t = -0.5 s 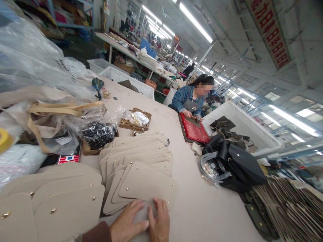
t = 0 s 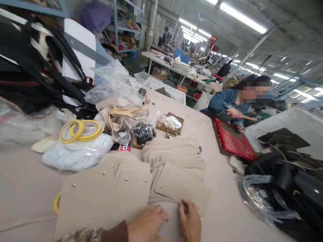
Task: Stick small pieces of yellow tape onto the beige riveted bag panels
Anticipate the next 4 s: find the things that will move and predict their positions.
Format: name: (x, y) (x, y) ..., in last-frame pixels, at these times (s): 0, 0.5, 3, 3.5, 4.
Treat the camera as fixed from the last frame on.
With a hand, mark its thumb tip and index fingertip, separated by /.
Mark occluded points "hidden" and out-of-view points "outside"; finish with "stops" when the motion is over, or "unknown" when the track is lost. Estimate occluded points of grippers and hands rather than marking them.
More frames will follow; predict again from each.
stack of beige riveted panels: (103, 198) (118, 217) hidden hidden (109, 208)
fanned batch of beige riveted panels: (177, 171) (177, 171) (171, 173) (175, 175) (175, 180)
right hand: (182, 202)/(182, 201) (162, 208)/(161, 205) (186, 199)/(186, 196) (180, 206)/(178, 200) (174, 216)/(174, 202)

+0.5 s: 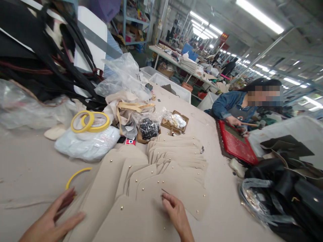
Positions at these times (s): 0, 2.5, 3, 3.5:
stack of beige riveted panels: (121, 205) hidden hidden (113, 192)
fanned batch of beige riveted panels: (179, 165) (172, 168) (176, 171) (176, 175)
right hand: (162, 199)/(160, 197) (185, 193)/(184, 191) (179, 199)/(177, 193) (173, 208)/(173, 196)

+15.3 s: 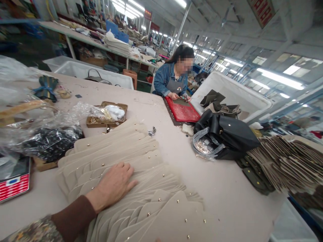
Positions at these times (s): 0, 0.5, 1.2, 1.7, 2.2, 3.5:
stack of beige riveted panels: hidden (145, 211) (169, 219) (170, 221) (162, 222) (165, 225)
left hand: (136, 180)/(131, 178) (144, 162)/(149, 155) (171, 182)/(186, 175) (178, 194)/(176, 184) (151, 215)/(167, 185) outside/(161, 240)

